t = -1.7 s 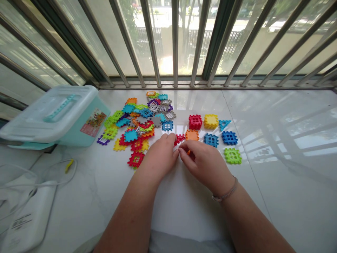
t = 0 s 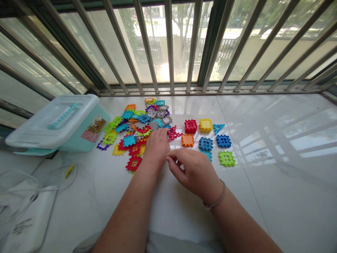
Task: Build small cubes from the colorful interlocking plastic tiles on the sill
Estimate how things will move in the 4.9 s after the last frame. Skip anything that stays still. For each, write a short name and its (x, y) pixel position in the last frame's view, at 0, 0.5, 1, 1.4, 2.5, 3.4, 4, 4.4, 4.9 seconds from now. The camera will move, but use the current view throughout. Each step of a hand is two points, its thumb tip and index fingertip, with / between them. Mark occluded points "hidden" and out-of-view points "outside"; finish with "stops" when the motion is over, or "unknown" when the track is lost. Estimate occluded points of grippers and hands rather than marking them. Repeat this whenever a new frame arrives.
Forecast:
red triangular tile: (174, 134) (171, 136) (176, 138) (174, 140) (174, 142) (175, 142) (173, 140) stops
blue window tile: (165, 127) (160, 130) stops
left hand: (165, 137)/(168, 130) (171, 139)/(167, 136) (175, 142)/(174, 141) (176, 145)/(175, 142) (173, 146)/(172, 144) (173, 146)/(177, 141) (173, 142)/(175, 138) (175, 143)/(176, 140) (171, 143)/(171, 142)

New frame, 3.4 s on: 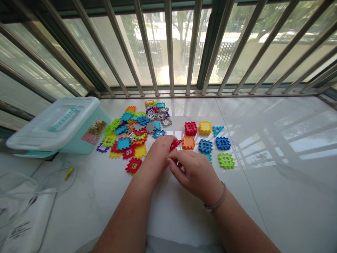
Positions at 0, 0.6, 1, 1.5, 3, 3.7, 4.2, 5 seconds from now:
red triangular tile: (175, 144) (173, 142) (173, 144) (171, 143) (173, 132) (172, 132) (173, 128) (173, 128)
left hand: (173, 148)/(177, 143) (173, 144)/(175, 140) (175, 145)/(176, 142) (171, 145)/(171, 144) (176, 147)/(175, 137) (175, 149)/(173, 146) (174, 148)/(175, 141) (160, 141)/(149, 133)

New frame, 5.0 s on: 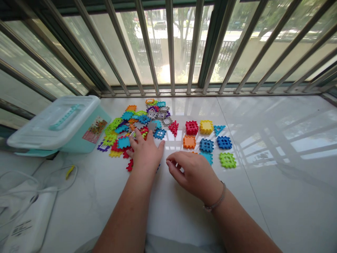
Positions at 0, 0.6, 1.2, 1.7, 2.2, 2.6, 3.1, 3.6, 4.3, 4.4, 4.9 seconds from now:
lime green window tile: hidden hidden (152, 127) (152, 127) (149, 127) (150, 126) (159, 116) (178, 132) (179, 142) (178, 146) (177, 160)
solid orange square tile: hidden hidden hidden hidden hidden hidden (166, 128) (189, 143) (185, 148) (186, 149) (184, 152)
left hand: (161, 140)/(150, 132) (151, 139)/(152, 136) (148, 133)/(151, 127) (151, 134)/(154, 129) (152, 140)/(151, 133) (150, 137)/(153, 132) (163, 128)/(165, 123) (184, 139)/(178, 130) (180, 134)/(182, 134) (181, 135)/(184, 136) (181, 136)/(189, 138)
right hand: (169, 164)/(169, 165) (170, 164)/(169, 165) (170, 164)/(169, 166) (169, 164)/(169, 165) (169, 165)/(168, 166) (169, 165)/(168, 166) (176, 155)/(177, 141) (183, 147)/(186, 132) (190, 142)/(185, 136) (189, 143)/(184, 137) (180, 148)/(180, 147)

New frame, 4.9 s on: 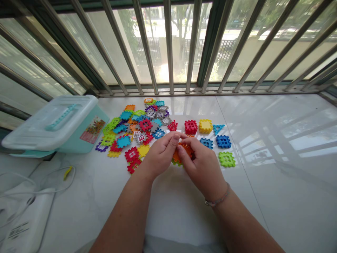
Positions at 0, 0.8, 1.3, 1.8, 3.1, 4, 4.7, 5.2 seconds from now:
lime green window tile: (176, 160) (181, 146) (180, 147) (171, 136) (209, 142) (226, 158) (230, 158) (236, 158)
solid orange square tile: (183, 152) (204, 139) (193, 142) (205, 135) (179, 140) (171, 137) (183, 136) (186, 136)
left hand: (180, 135)/(188, 137) (187, 142)/(185, 142) (184, 138)/(185, 142) (174, 131)/(173, 132) (176, 131)/(181, 135) (169, 128)/(171, 130) (186, 139)/(180, 128) (188, 141)/(182, 132)
right hand: (180, 148)/(179, 146) (210, 132)/(208, 136) (193, 137)/(194, 140) (210, 129)/(209, 135) (207, 149)/(205, 128) (232, 163)/(219, 149) (191, 148)/(193, 137) (191, 144)/(192, 136)

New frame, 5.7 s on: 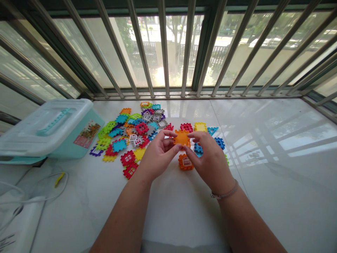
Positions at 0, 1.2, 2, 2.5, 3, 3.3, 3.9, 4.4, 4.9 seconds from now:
blue window tile: hidden (155, 137) (155, 137) (155, 137) (155, 137) (155, 137) (155, 137) (159, 138) (164, 139)
red window tile: (128, 158) (128, 158) (128, 158) (128, 158) (128, 158) (128, 158) (128, 158) (145, 148) (160, 139)
yellow square tile: (139, 153) (139, 153) (139, 153) (139, 153) (139, 153) (139, 153) (151, 151) (160, 149) (161, 150)
red tile with petal cutouts: (142, 129) (142, 129) (142, 129) (142, 129) (142, 129) (142, 129) (142, 129) (144, 129) (149, 129)
left hand: (183, 144)/(175, 138) (178, 148)/(178, 147) (179, 149)/(180, 148) (178, 148)/(179, 148) (179, 148)/(179, 148) (176, 146)/(176, 147) (162, 144)/(151, 140) (162, 149)/(158, 141) (164, 149)/(162, 143)
right hand: (188, 146)/(188, 138) (191, 147)/(192, 140) (190, 148)/(190, 142) (190, 148)/(190, 142) (190, 147)/(190, 142) (190, 145)/(190, 142) (189, 146)/(188, 146) stops

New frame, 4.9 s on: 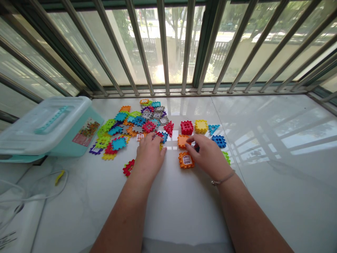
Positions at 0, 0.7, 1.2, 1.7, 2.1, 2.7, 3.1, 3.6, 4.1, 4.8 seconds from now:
blue window tile: (164, 137) (165, 138) (171, 137) (172, 137) hidden hidden hidden hidden hidden hidden
light gray window tile: hidden (155, 141) (157, 141) (158, 137) (165, 136) (165, 135) (164, 138) stops
red window tile: (160, 136) (160, 137) (166, 137) (171, 137) stops
solid light blue square tile: (118, 143) (131, 139) (134, 141) stops
left hand: (164, 147)/(162, 141) (159, 144)/(150, 140) (155, 146)/(152, 140) (155, 143)/(155, 142) (159, 142)/(158, 142) (162, 145)/(161, 140) (162, 146)/(160, 140) (162, 145)/(159, 142) (161, 147)/(159, 142) (161, 147)/(158, 145)

